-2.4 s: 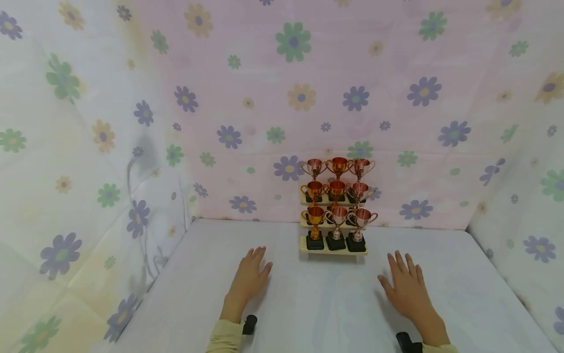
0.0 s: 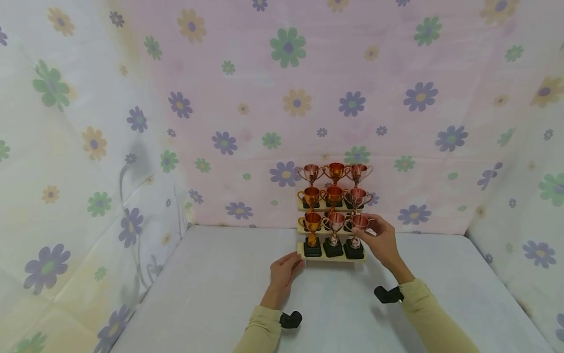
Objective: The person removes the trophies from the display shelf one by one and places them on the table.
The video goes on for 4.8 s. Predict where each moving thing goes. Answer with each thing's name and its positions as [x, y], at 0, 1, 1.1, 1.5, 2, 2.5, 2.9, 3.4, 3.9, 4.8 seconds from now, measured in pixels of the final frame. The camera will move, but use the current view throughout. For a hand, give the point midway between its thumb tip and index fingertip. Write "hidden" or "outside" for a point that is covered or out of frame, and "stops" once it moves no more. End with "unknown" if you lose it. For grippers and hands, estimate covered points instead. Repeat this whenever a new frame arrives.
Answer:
rose-silver trophy with black base: [356, 236] [364, 244] [368, 244] [382, 240] [384, 234] [383, 229] stops
right hand: [351, 222] [361, 230] [366, 230] [380, 226] [381, 220] [380, 216] [377, 214] [377, 214] [377, 215] [380, 241]

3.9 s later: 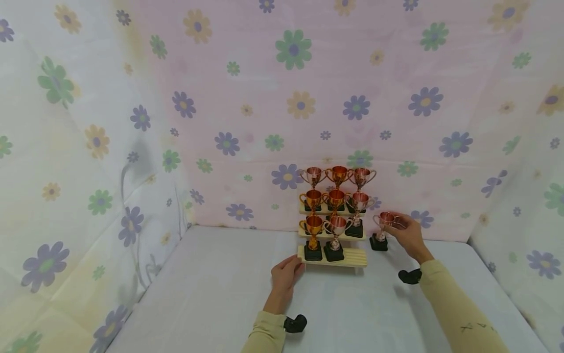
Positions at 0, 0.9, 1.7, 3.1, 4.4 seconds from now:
right hand: [379, 219] [382, 246] [353, 239] [330, 225] [333, 228]

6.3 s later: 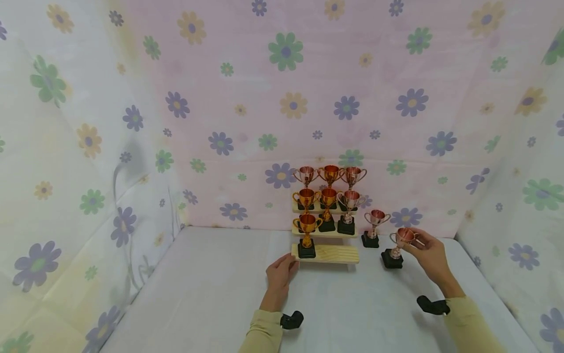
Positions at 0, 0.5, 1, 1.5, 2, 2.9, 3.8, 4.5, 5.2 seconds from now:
rose-silver trophy with black base: [398, 248] [402, 237] [403, 233] [400, 231] stops
right hand: [398, 235] [398, 226] [401, 219] [397, 217] [398, 220] [387, 252] [331, 227] [316, 218] [306, 218]

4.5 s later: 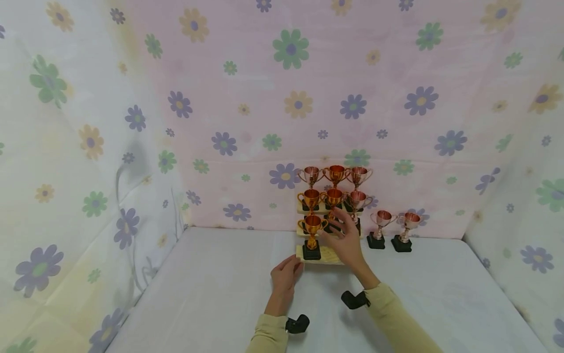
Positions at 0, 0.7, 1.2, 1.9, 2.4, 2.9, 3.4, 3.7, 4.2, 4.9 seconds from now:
gold trophy with black base: [312, 237] [311, 237] [311, 237] [311, 239] [319, 245] [335, 256] [359, 266] [381, 271] [414, 266] [433, 252]
right hand: [322, 220] [311, 219] [305, 221] [305, 224] [312, 232] [329, 244] [358, 254] [381, 256] [414, 252] [432, 238]

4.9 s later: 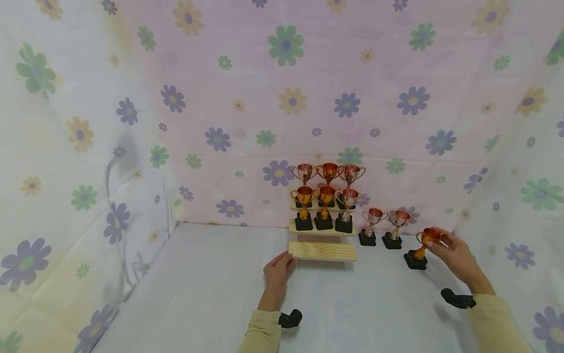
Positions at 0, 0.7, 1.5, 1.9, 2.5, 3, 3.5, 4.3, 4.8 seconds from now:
gold trophy with black base: [422, 249] [424, 234] stops
right hand: [421, 236] [420, 221] [421, 223] [424, 237] [390, 267] [361, 228] [349, 199] [342, 197] [343, 200]

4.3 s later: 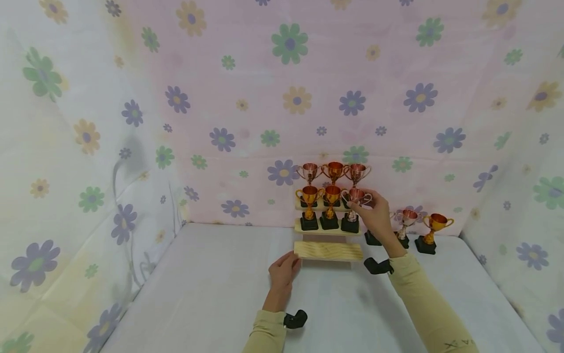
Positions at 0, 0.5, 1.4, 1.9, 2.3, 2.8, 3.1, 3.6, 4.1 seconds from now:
rose-silver trophy with black base: [352, 211] [354, 213] [376, 229] [387, 240] stops
right hand: [348, 197] [349, 200] [374, 222] [385, 231] [382, 235] [381, 233] [381, 232] [380, 238] [378, 270]

